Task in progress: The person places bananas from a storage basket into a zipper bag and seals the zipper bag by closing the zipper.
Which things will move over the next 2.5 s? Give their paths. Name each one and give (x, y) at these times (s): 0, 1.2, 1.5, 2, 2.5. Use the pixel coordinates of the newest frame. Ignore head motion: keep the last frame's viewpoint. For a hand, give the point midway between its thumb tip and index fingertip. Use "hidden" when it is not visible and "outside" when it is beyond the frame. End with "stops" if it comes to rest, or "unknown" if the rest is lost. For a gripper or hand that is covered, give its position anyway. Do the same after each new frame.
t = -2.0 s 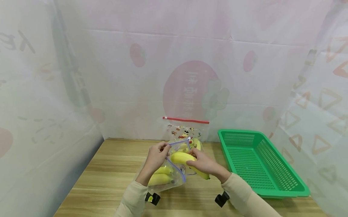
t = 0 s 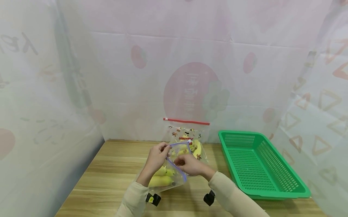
left hand: (167, 148) (174, 149) (175, 149) (181, 143) unknown
right hand: (170, 165) (180, 185) (178, 187) (176, 190) unknown

